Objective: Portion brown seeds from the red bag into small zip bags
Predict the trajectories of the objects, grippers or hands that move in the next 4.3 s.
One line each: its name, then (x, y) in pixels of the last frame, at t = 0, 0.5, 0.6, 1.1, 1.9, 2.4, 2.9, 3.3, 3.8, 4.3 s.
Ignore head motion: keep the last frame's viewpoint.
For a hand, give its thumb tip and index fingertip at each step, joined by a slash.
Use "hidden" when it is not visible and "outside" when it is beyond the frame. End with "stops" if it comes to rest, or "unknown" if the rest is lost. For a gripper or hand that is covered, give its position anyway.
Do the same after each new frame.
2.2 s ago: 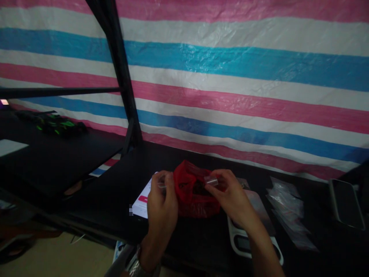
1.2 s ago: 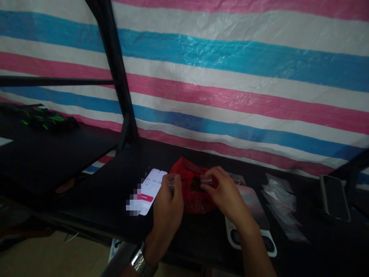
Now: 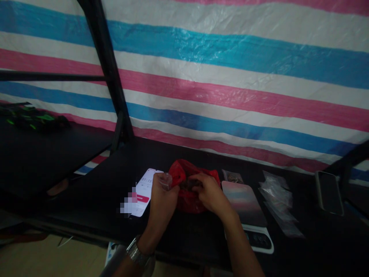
red plastic bag: (191, 187) (193, 186) (198, 183) stops
small clear zip bag: (165, 182) (168, 181) (170, 181) (193, 183) (205, 189) (210, 191) (197, 182) (185, 183) (179, 184) (181, 184)
small clear plastic scoop: (195, 185) (199, 182) (200, 180) (217, 175) (216, 185) (215, 188) (218, 172) (206, 185) (202, 186) (201, 186)
left hand: (175, 185)/(169, 178) (177, 180)/(171, 176) (177, 178)/(172, 176) (201, 186)/(195, 172) (210, 191)/(206, 180) (217, 197)/(217, 180) (206, 183)/(202, 174) (192, 176)/(186, 176) (190, 174)/(188, 181) (192, 180)/(190, 182)
right hand: (196, 189)/(186, 179) (195, 185)/(189, 177) (198, 184)/(192, 176) (212, 179)/(208, 168) (220, 192)/(207, 182) (222, 192)/(199, 184) (223, 178)/(214, 165) (216, 192)/(200, 181) (210, 192)/(195, 183) (204, 194)/(191, 184)

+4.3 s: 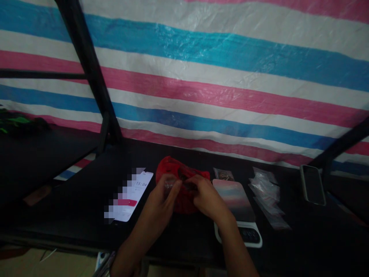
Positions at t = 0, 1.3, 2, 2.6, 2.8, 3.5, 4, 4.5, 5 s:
red plastic bag: (183, 184) (183, 184) (183, 184) (183, 184) (183, 184) (177, 179) stops
small clear zip bag: (169, 185) (186, 183) (168, 180) (160, 182) (163, 185) (167, 183) (173, 186) (176, 183) (184, 186)
small clear plastic scoop: (191, 185) (194, 179) (195, 173) (185, 179) (188, 181) (189, 180) (191, 180) (195, 173) (188, 181)
left hand: (180, 180)/(179, 183) (191, 186)/(188, 175) (178, 178)/(172, 172) (168, 175)/(164, 176) (171, 178)/(168, 178) (177, 176)/(177, 180) (182, 183)/(183, 180) (180, 184)/(179, 175) (188, 185)/(188, 176)
right hand: (194, 194)/(181, 184) (199, 184)/(188, 174) (202, 178)/(186, 168) (192, 183)/(180, 175) (195, 188)/(183, 178) (192, 187)/(181, 174) (187, 187)/(177, 177) (196, 178)/(190, 168) (196, 185)/(174, 180)

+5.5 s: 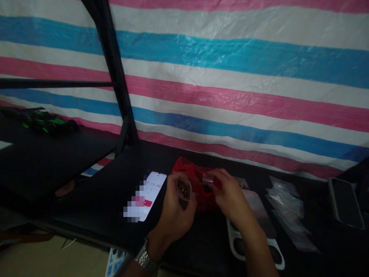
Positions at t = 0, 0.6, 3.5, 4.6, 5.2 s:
small clear zip bag: (184, 192) (233, 193) (254, 208) (212, 195) (209, 195)
left hand: (190, 191)/(186, 179) (208, 209)/(209, 178) unknown
right hand: (213, 184)/(203, 173) (242, 184)/(242, 188) (261, 189)/(258, 193) (210, 177)/(205, 177) (210, 180)/(208, 177)

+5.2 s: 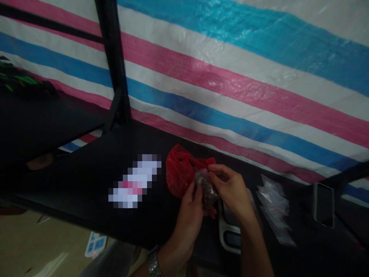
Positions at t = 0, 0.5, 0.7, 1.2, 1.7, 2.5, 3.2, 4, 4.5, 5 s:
small clear zip bag: (206, 188) (203, 187) (203, 183) (195, 178) (199, 178) (230, 184) (252, 205) (255, 204) (265, 203) (240, 191)
left hand: (205, 182)/(205, 181) (202, 179)/(205, 183) (195, 182)/(192, 178) (191, 188)/(182, 177) (199, 186)/(185, 173) (222, 188)/(223, 173) (222, 196)/(230, 193) (203, 189)/(207, 187) (219, 191)/(220, 182) (220, 180)/(220, 181)
right hand: (209, 173)/(207, 169) (204, 174)/(202, 172) (204, 171)/(203, 170) (199, 168)/(195, 167) (201, 169)/(200, 166) (239, 185)/(232, 179) (274, 190)/(263, 188) (258, 188)/(251, 189) (256, 192)/(255, 192) (236, 182)/(238, 175)

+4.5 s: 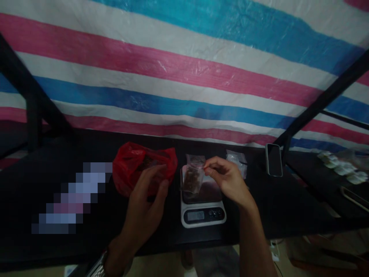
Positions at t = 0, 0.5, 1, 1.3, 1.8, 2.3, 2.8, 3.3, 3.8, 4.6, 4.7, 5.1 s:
small clear zip bag: (193, 178) (172, 175) (167, 177) (167, 177) (168, 175) (170, 176) (168, 174) (168, 175) (170, 175) (187, 162) (205, 153) (208, 159)
left hand: (164, 179)/(167, 170) (164, 168)/(169, 169) (160, 164)/(165, 170) (160, 164)/(166, 168) (160, 164)/(167, 166) (162, 166)/(168, 167) (159, 165)/(165, 165) (157, 166)/(162, 165) (160, 166)/(165, 165) (157, 170)/(156, 155) (149, 168)/(149, 155) (134, 165)/(143, 163)
right hand: (203, 169)/(204, 169) (181, 165)/(183, 158) (173, 166)/(175, 155) (175, 164)/(178, 155) (170, 165)/(174, 155) (167, 166)/(173, 157) (168, 165)/(174, 154) (170, 164)/(179, 156) (170, 164)/(174, 157) (192, 151)/(199, 146) (211, 145)/(219, 144) (225, 152)/(224, 152)

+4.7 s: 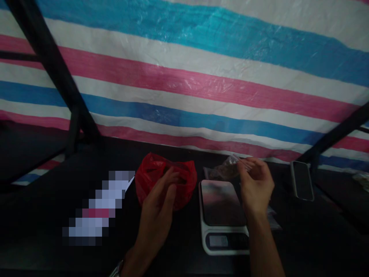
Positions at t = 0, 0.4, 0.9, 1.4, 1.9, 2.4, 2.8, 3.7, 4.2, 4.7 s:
red plastic bag: (165, 178) (165, 178) (165, 178) (165, 178) (165, 178) (165, 178) (165, 178) (162, 193) stops
small clear zip bag: hidden hidden hidden (193, 230) (174, 225) (149, 203) (157, 197) (143, 215) (142, 214) (142, 218)
left hand: (175, 183)/(173, 168) (161, 179)/(167, 176) (175, 186)/(182, 187) (201, 189)/(214, 200) (187, 196)/(196, 195) (162, 192)/(164, 183) (160, 191)/(167, 183) (150, 190)/(147, 181) (150, 191)/(146, 180) (150, 198)/(150, 184)
right hand: (235, 162)/(243, 160) (248, 169)/(246, 168) (277, 183)/(280, 179) (211, 197)/(210, 206) (197, 197)/(192, 205) (176, 181)/(173, 178) (168, 183)/(169, 179) (180, 193)/(167, 176) (176, 195)/(161, 180) (183, 189)/(170, 174)

